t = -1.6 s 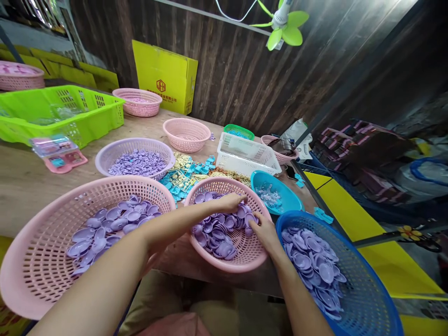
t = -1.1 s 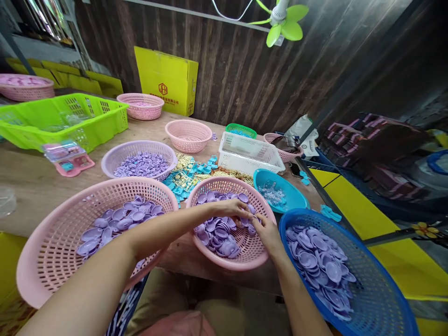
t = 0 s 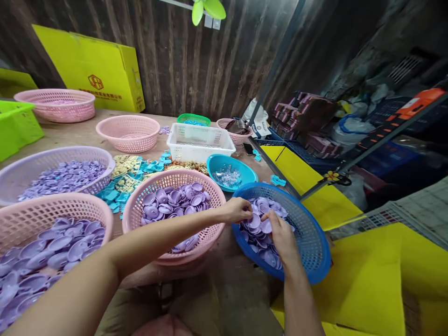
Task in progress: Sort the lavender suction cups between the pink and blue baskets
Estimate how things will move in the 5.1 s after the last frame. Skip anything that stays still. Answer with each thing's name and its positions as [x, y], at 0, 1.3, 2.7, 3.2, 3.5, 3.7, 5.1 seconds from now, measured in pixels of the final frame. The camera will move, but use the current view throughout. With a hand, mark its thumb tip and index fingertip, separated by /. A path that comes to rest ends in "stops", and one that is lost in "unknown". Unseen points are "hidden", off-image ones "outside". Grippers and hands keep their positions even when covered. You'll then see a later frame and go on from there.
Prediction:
left hand: [252, 214]/[251, 217] [196, 207]/[202, 200] [197, 202]/[197, 203] [193, 201]/[200, 200] [192, 195]/[200, 194] [194, 195]/[200, 197] [198, 187]/[201, 193]
right hand: [272, 210]/[261, 219] [217, 212]/[214, 210] [206, 222]/[203, 221] [206, 230]/[202, 221] [204, 218]/[203, 217] [203, 204]/[203, 204] unknown

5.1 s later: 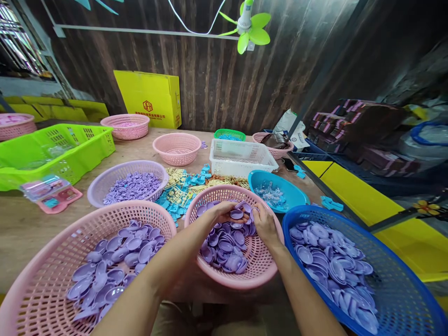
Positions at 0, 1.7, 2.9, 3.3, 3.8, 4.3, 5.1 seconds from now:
left hand: [243, 205]/[247, 212] [300, 220]/[309, 213] [230, 227]/[238, 213] unknown

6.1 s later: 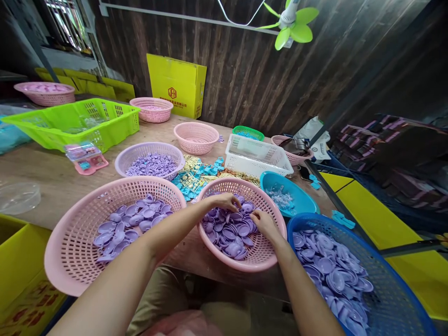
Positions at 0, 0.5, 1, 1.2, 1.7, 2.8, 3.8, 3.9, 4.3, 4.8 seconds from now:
right hand: [251, 214]/[250, 219] [242, 224]/[240, 222] [241, 222]/[235, 212] [241, 220]/[236, 213] [242, 211]/[240, 211] [251, 211]/[251, 208] unknown

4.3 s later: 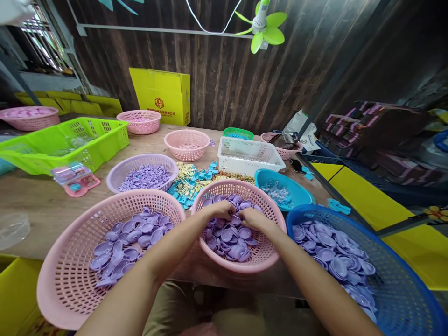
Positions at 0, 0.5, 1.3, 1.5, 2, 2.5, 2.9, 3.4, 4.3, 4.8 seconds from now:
lavender suction cup: hidden hidden [241, 204] [239, 200] [260, 204] [259, 213] hidden hidden hidden hidden
left hand: [230, 219]/[232, 219] [231, 205]/[229, 206] [238, 205]/[244, 203] [238, 207]/[245, 198] [239, 203]/[238, 202] [228, 217]/[229, 215] [226, 216]/[227, 216] [230, 204]/[235, 206] [239, 203]/[238, 206] [240, 211]/[245, 202]
right hand: [245, 222]/[239, 220] [245, 217]/[246, 219] [245, 206]/[245, 203] [242, 203]/[240, 204] [262, 198]/[262, 202] [264, 216]/[261, 217] [240, 219]/[243, 218] [309, 223]/[318, 224] [246, 210]/[249, 212] [240, 207]/[238, 209]

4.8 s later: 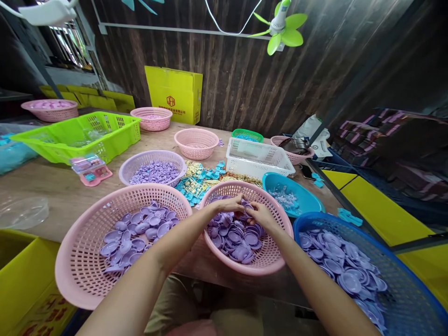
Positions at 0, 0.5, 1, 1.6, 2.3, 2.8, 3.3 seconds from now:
left hand: [245, 212]/[251, 204] [232, 208]/[238, 206] [232, 211]/[237, 210] [228, 213]/[243, 204] [225, 228]/[237, 217] [239, 212]/[242, 213] [246, 208]/[248, 208]
right hand: [246, 209]/[243, 210] [322, 226]/[325, 225] [247, 211]/[243, 207] [246, 223]/[243, 217] [250, 220]/[256, 222] [251, 212]/[260, 215] [246, 214]/[245, 206]

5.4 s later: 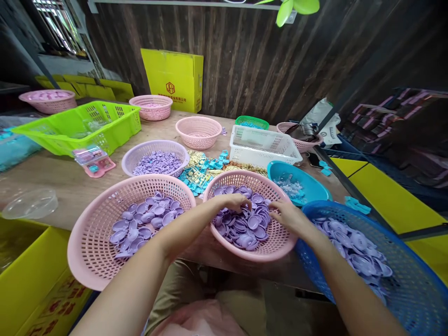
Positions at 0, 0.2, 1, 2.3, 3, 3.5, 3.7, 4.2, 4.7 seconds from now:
lavender suction cup: hidden hidden hidden [251, 227] [248, 222] [239, 223] [219, 216] hidden hidden
left hand: [241, 209]/[251, 209] [241, 210]/[249, 210] [241, 193]/[249, 193] [249, 221]/[252, 228] [244, 223]/[249, 227] [237, 226]/[238, 229] [213, 219]/[217, 220] [195, 214]/[194, 201] [235, 221]/[235, 213]
right hand: [270, 212]/[266, 209] [263, 205]/[255, 205] [258, 192]/[257, 197] [263, 219]/[258, 219] [254, 223]/[251, 228] [243, 225]/[240, 233] [243, 225]/[239, 224] [263, 222]/[256, 218] [260, 216]/[256, 219]

